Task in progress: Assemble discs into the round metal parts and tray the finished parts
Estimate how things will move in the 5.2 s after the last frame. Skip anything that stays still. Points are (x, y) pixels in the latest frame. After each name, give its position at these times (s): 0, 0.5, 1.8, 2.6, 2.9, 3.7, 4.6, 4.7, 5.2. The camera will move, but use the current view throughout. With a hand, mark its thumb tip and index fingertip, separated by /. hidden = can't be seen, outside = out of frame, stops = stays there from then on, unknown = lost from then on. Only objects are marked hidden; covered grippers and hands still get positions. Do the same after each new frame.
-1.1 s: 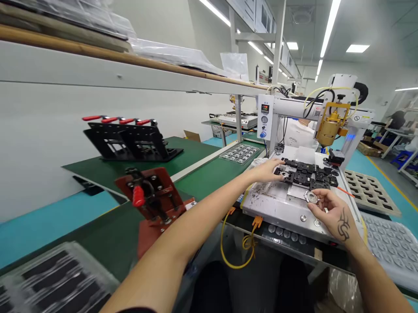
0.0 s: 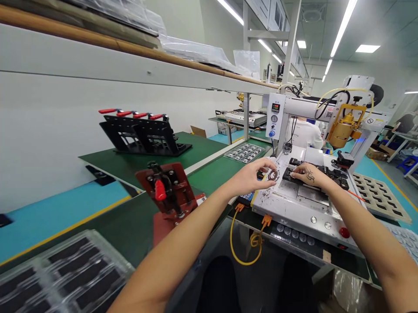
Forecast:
round metal watch case: (293, 175) (299, 160) stops
round metal watch case: (272, 175) (271, 200) (302, 260) (306, 249) (307, 250) (284, 254) (279, 256) stops
small silver disc: hidden hidden hidden (329, 254) (328, 254) (302, 263) (286, 266) stops
left hand: (274, 182)/(276, 172) (273, 210)/(274, 194) (298, 276)/(304, 265) (305, 261)/(309, 251) (305, 263)/(307, 249) (284, 256)/(288, 248) (283, 259)/(289, 249) (283, 260)/(289, 249) (286, 265)/(291, 251)
right hand: (292, 175)/(294, 176) (334, 185)/(332, 182) (312, 274)/(306, 273) (330, 253)/(327, 249) (327, 252)/(330, 255) (303, 255)/(307, 267) (288, 259)/(293, 270) stops

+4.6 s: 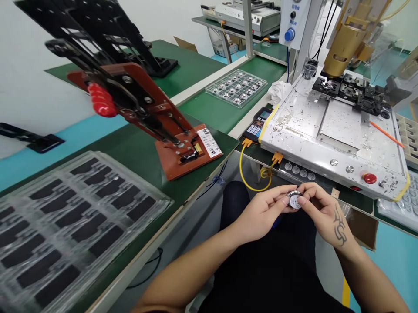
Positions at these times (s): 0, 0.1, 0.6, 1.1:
right hand: (299, 197)/(303, 205) (299, 197)/(303, 205) (299, 199)/(303, 206) (295, 199)/(297, 194)

